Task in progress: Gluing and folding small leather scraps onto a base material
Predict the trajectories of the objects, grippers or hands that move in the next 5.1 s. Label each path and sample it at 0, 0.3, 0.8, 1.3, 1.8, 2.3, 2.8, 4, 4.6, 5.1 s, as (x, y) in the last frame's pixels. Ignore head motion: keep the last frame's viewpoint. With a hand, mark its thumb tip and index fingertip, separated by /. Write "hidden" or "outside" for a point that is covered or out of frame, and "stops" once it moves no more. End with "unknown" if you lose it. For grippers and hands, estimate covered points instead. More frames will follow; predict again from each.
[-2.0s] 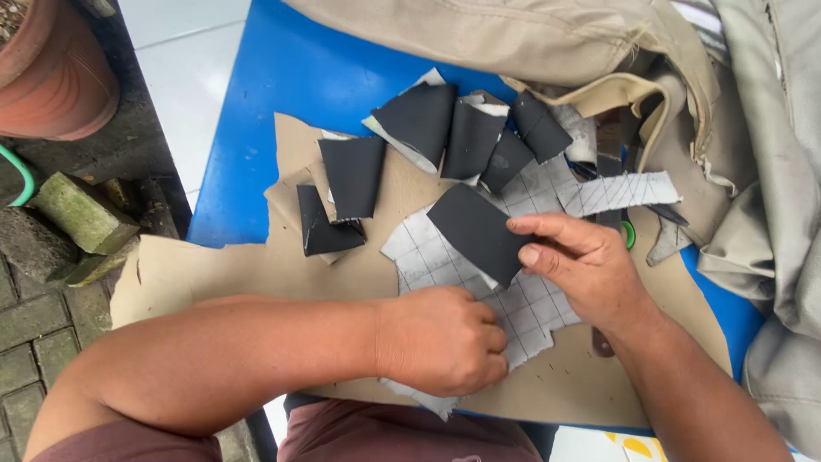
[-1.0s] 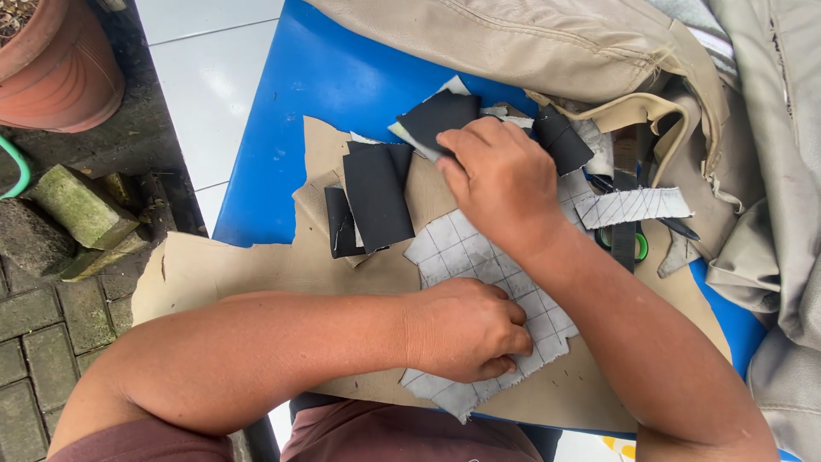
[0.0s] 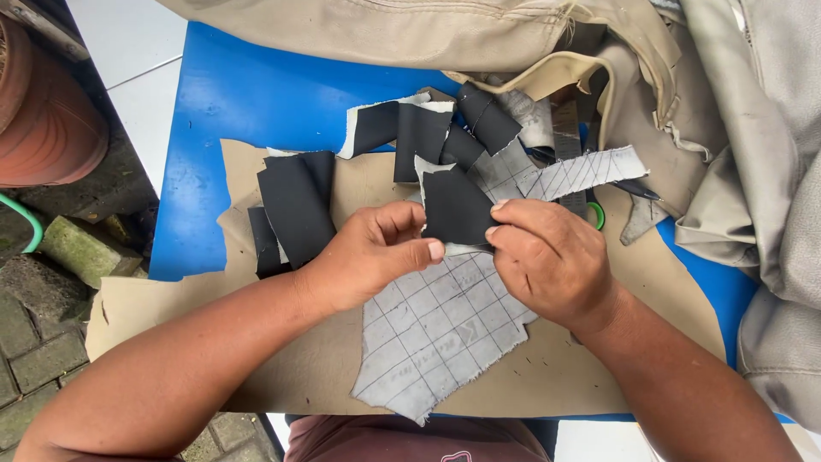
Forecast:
large black tapered leather scrap: (457, 209) (473, 239) (504, 244) (502, 257) (483, 247) (476, 239) (459, 229) (454, 233) (454, 231) (461, 260)
left hand: (447, 251)/(442, 243) (453, 270)/(461, 255) (433, 280)/(438, 263) (431, 263)/(474, 264) (458, 284)/(444, 283) (433, 258)/(431, 245) (428, 256)/(433, 225) (437, 258)/(411, 218) (418, 241)/(392, 237) (452, 288)/(439, 234)
right hand: (503, 224)/(486, 234) (504, 215)/(496, 212) (529, 193)/(523, 186) (516, 200)/(523, 157) (512, 210)/(526, 155) (512, 261)/(509, 257) (479, 218)/(478, 205) (467, 220)/(442, 210) (486, 236)/(502, 194) (491, 252)/(496, 233)

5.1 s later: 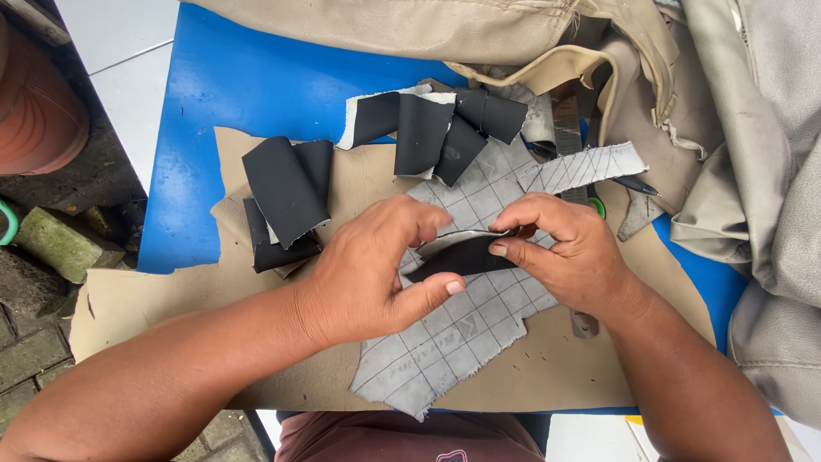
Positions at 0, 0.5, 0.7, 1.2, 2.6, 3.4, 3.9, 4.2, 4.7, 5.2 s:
large black tapered leather scrap: (462, 254) (495, 261) (532, 189) (324, 166) (315, 162) stops
small black leather scrap: (422, 133) (422, 133) (422, 133) (422, 133) (452, 231) (473, 211) (450, 196) (473, 224) (469, 249) (471, 233)
left hand: (455, 282)/(442, 227) (443, 282)/(422, 277) (452, 334)/(430, 322) (458, 346)/(449, 328) (448, 241)/(430, 239) (450, 235)/(446, 240) (430, 215)/(435, 218) (441, 257)/(440, 221) (439, 286)/(441, 273) (434, 249)/(414, 249)
right hand: (491, 246)/(497, 227) (516, 257)/(513, 244) (542, 195)/(557, 183) (318, 213)/(304, 185) (458, 235)/(456, 201) (519, 188)/(531, 134) (496, 230)/(490, 222) (516, 242)/(516, 239) (513, 286)/(505, 278) (501, 221)/(508, 232)

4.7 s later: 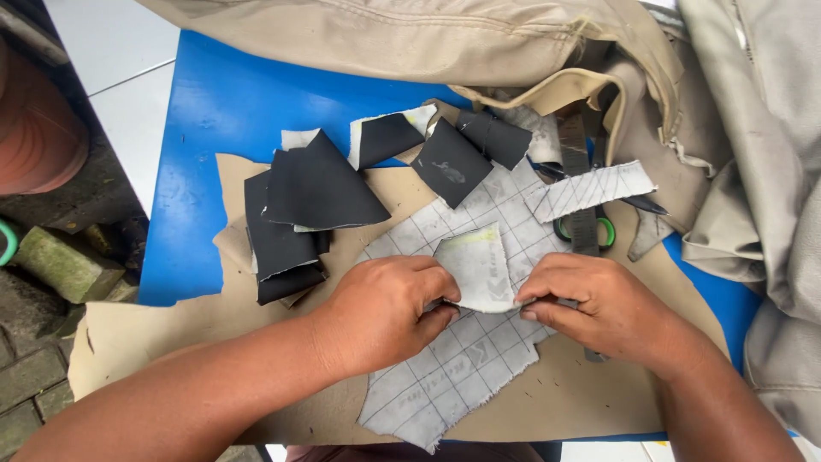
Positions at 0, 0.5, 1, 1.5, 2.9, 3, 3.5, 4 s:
small black leather scrap: (477, 272) (478, 254) (469, 254) (467, 258) (490, 281) (494, 279) (505, 271) (335, 171)
left hand: (448, 312)/(450, 299) (442, 274)/(422, 273) (439, 266)/(419, 263) (437, 267)/(433, 253) (458, 289)/(464, 278) (473, 296)/(472, 276) (475, 342)/(453, 336) (465, 347)/(460, 338)
right hand: (524, 312)/(515, 304) (509, 244)/(516, 255) (499, 242)/(498, 239) (490, 251)/(483, 247) (508, 309)/(513, 223) (504, 304)/(507, 233) (527, 266)/(520, 249) (329, 210)/(343, 165)

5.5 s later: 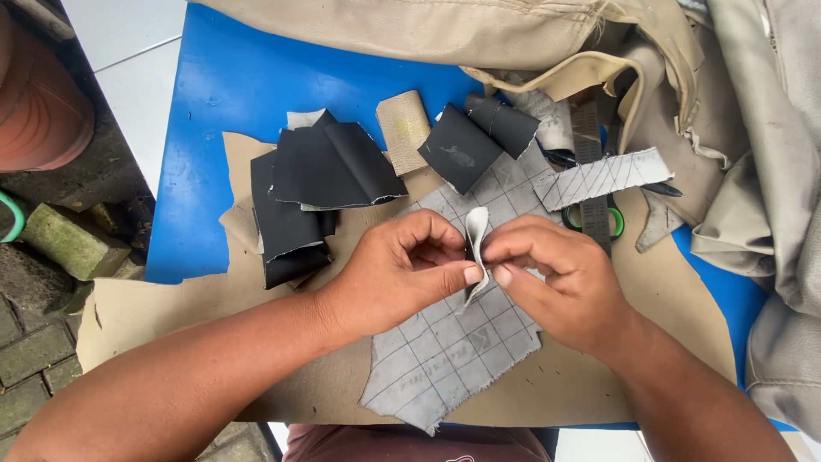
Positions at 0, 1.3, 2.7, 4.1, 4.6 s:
black angular leather scrap with white edge: (476, 254) (502, 264) (475, 256) stops
left hand: (480, 274)/(464, 254) (434, 265)/(503, 258) (443, 267)/(477, 241) (479, 269)/(436, 260) (450, 270)/(426, 259)
right hand: (495, 266)/(487, 260) (516, 214)/(512, 209) (493, 251)/(492, 241) (489, 251)/(498, 240) (492, 268)/(499, 239)

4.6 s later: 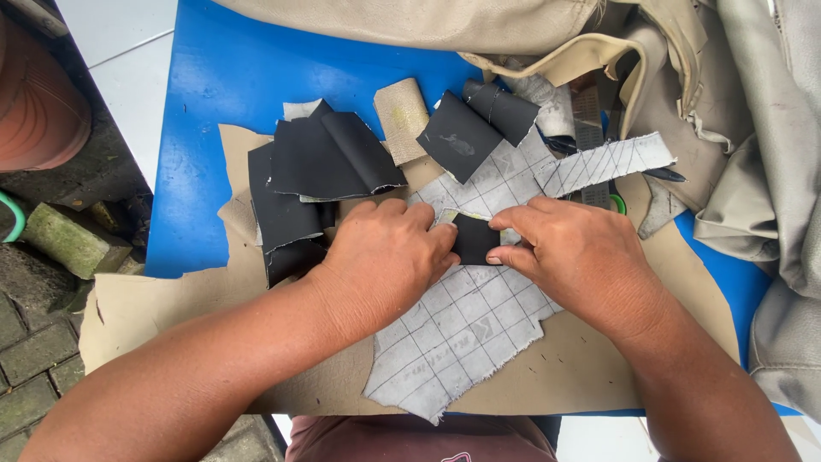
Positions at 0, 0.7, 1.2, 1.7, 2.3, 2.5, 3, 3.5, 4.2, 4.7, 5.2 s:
black angular leather scrap with white edge: (476, 239) (475, 257) (517, 190) (363, 134) (377, 141) stops
small beige leather scrap: (403, 119) (403, 119) (403, 119) (403, 119) (396, 99) (402, 63) (478, 234) (474, 238) (475, 235) (475, 199) (493, 200)
left hand: (453, 259)/(428, 248) (468, 264)/(463, 244) (473, 277)/(470, 240) (475, 323)/(460, 310) (475, 321)/(463, 309) (478, 319)/(475, 307) (451, 222)/(453, 219) (454, 230)/(453, 250) (426, 198)/(431, 217) (408, 186)/(418, 205) (436, 274)/(431, 283)
right hand: (495, 257)/(502, 227) (487, 253)/(494, 251) (550, 199)/(554, 191) (357, 177)/(373, 152) (398, 112)/(400, 71) (397, 50)/outside (480, 235)/(476, 173) (482, 231)/(474, 228) (521, 233)/(517, 230) (513, 220)/(517, 129) (540, 186)/(522, 138)

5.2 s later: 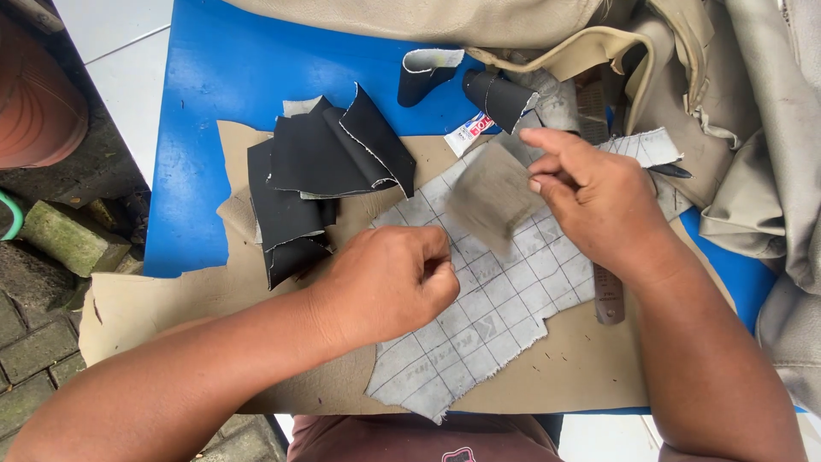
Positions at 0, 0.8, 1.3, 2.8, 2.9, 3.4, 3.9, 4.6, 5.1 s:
small beige leather scrap: (495, 196) (487, 229) (471, 218) (464, 211) (464, 211) (462, 215) (479, 216) (484, 193) (479, 144)
left hand: (437, 272)/(432, 281) (447, 255)/(446, 253) (454, 254)/(443, 231) (446, 230)/(419, 217) (444, 232)/(418, 215) (445, 247)/(419, 210) (456, 237)/(440, 240) (471, 236)/(469, 248) (477, 289)/(483, 286)
right hand: (542, 182)/(524, 133) (526, 179)/(514, 153) (507, 231)/(509, 230) (480, 214)/(478, 190) (480, 216)/(476, 190) (492, 233)/(485, 193) (498, 233)/(493, 191) (493, 237)/(478, 207) (502, 172)/(500, 167)

